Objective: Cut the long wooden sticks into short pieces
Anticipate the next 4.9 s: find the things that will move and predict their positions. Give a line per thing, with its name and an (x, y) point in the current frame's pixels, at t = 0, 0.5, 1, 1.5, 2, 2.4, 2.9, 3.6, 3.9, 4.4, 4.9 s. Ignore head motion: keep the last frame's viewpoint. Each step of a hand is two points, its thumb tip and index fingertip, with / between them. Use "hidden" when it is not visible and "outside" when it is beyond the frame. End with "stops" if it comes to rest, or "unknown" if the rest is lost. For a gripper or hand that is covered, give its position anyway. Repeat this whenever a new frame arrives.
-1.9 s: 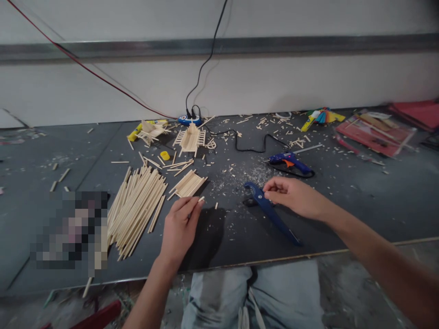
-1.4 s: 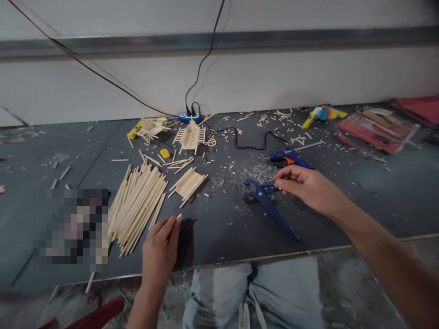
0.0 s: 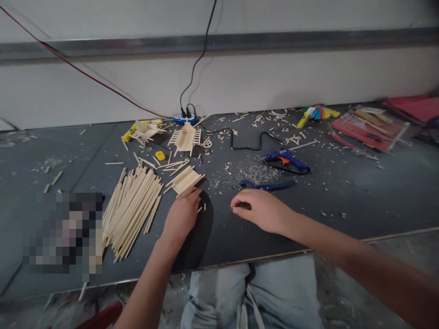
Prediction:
left hand: (200, 198)/(205, 193) (196, 210)/(204, 206) (199, 214)/(207, 209) (202, 218)/(208, 214) (203, 217)/(207, 213) (205, 220)/(206, 216) (205, 220)/(207, 216) (203, 220)/(207, 218) (202, 220)/(207, 218) (201, 222)/(205, 219) (198, 220)/(200, 218)
right hand: (237, 209)/(234, 211) (220, 195)/(217, 192) (205, 210)/(207, 207) (206, 211)/(208, 212) (206, 213)/(207, 213) (207, 214)/(205, 214) (208, 214)/(204, 214) (210, 216)/(206, 216) (212, 219)/(206, 216) (210, 221)/(205, 217) (208, 223)/(206, 221)

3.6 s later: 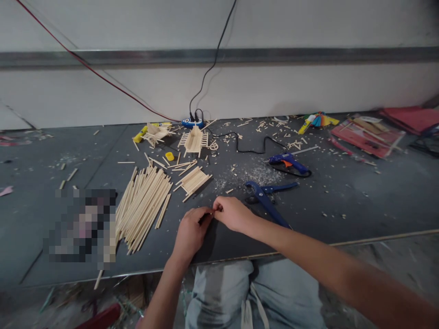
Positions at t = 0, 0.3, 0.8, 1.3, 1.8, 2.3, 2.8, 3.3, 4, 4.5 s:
short wooden piece: hidden hidden hidden hidden (210, 211) (222, 213) stops
short wooden piece: hidden hidden hidden hidden (217, 211) (224, 211) stops
left hand: (211, 216)/(215, 214) (210, 216)/(214, 214) (209, 218)/(213, 216) (206, 216)/(208, 215) (208, 215)/(208, 214) (222, 214)/(223, 212) (225, 219)/(227, 213) (227, 218)/(230, 210) (227, 217)/(230, 215) (226, 219)/(228, 209)
right hand: (218, 213)/(214, 212) (219, 215)/(214, 213) (217, 218)/(212, 214) (215, 219)/(213, 217) (219, 214)/(218, 212) (226, 212)/(225, 210) (226, 215)/(226, 209) (228, 214)/(228, 207) stops

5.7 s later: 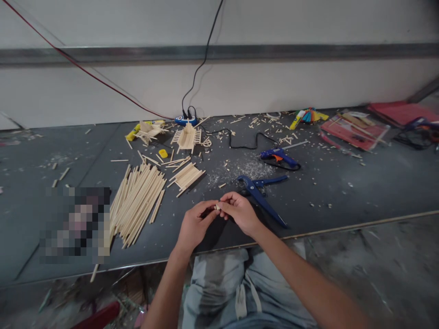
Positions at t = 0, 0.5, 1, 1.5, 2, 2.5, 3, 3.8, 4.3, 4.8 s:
short wooden piece: (215, 207) (216, 207) (213, 204) (208, 202) (217, 207) stops
left hand: (218, 212)/(220, 204) (217, 211)/(220, 205) (215, 209)/(217, 202) (207, 204)/(204, 199) (218, 211)/(219, 205) (218, 212)/(221, 207) (218, 213)/(220, 205) (215, 212)/(219, 210) (215, 213)/(221, 210) (218, 213)/(222, 207)

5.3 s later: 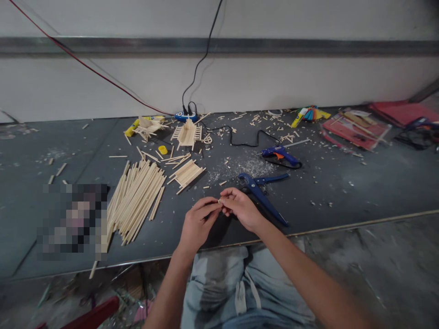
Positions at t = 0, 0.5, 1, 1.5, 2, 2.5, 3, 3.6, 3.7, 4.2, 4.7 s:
short wooden piece: (219, 201) (218, 201) (219, 204) (218, 205) (220, 204) (220, 206) (220, 206) (220, 205) (212, 200) (207, 187) (207, 186)
short wooden piece: (221, 201) (219, 201) (220, 203) (220, 204) (221, 204) (222, 206) (222, 206) (222, 205) (222, 205) (228, 176) hidden
left hand: (217, 210)/(224, 207) (218, 211)/(218, 197) (218, 211)/(221, 200) (218, 210)/(220, 203) (219, 211)/(221, 202) (219, 212)/(222, 202) (220, 213)/(222, 203) (219, 211)/(220, 202) (214, 206)/(213, 197) (207, 190)/(209, 184) (206, 188)/(210, 184)
right hand: (222, 201)/(222, 196) (220, 203)/(222, 197) (220, 205)/(223, 197) (221, 202)/(222, 197) (222, 203)/(224, 196) (223, 205)/(224, 197) (223, 205)/(224, 198) (222, 204)/(224, 198) (222, 204)/(223, 198) (229, 176)/(228, 177) (235, 149)/(236, 147)

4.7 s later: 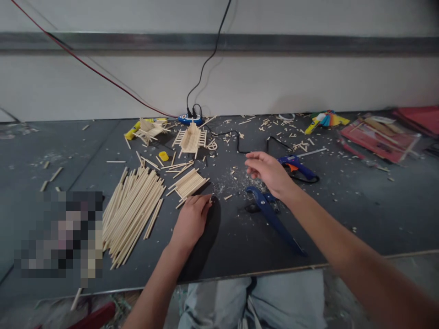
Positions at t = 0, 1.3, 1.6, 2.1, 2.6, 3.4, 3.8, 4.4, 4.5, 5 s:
medium-length wooden stick: (183, 170) (183, 170) (183, 170) (183, 170) (184, 166) (194, 208) (187, 225) (192, 243) (200, 245) (228, 248)
short wooden piece: (211, 200) (202, 220) (202, 220) (202, 220) (202, 220) (202, 220) (202, 220) (202, 228) (202, 231) (231, 234)
left hand: (210, 204)/(214, 198) (176, 209)/(177, 204) (165, 186)/(164, 182) (178, 171)/(177, 171) (178, 172)/(178, 169) (201, 221)/(196, 200) (195, 240)/(182, 208) (193, 247)/(184, 219) (201, 250)/(191, 221) (227, 265)/(231, 246)
right hand: (246, 162)/(246, 158) (285, 236)/(283, 193) (285, 238)/(282, 193) (283, 234)/(281, 193) (286, 233)/(281, 194) (243, 217)/(238, 200) (204, 228)/(203, 218) (198, 228)/(193, 229) (202, 235)/(197, 235) (233, 246)/(228, 238)

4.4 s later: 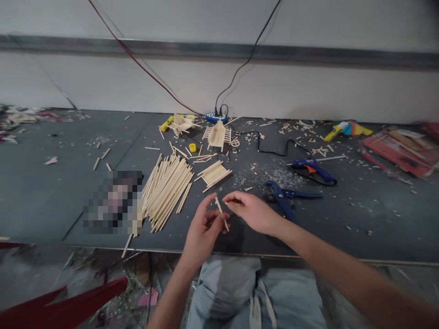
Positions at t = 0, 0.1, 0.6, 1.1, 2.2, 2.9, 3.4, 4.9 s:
medium-length wooden stick: (222, 215) (229, 217) (255, 221) (248, 222) (245, 201) (270, 203) stops
short wooden piece: (229, 206) (231, 206) (256, 211) (265, 213) (255, 208) (261, 213) stops
left hand: (225, 216)/(216, 195) (232, 219)/(222, 198) (254, 232)/(256, 221) (261, 224)/(258, 212) (255, 209)/(255, 205) (263, 220)/(263, 214) stops
right hand: (228, 204)/(223, 204) (233, 207)/(228, 208) (261, 217)/(255, 213) (271, 217)/(266, 219) (263, 212)/(262, 205) (266, 212)/(261, 216) (266, 214)/(259, 211) (268, 213)/(265, 214)

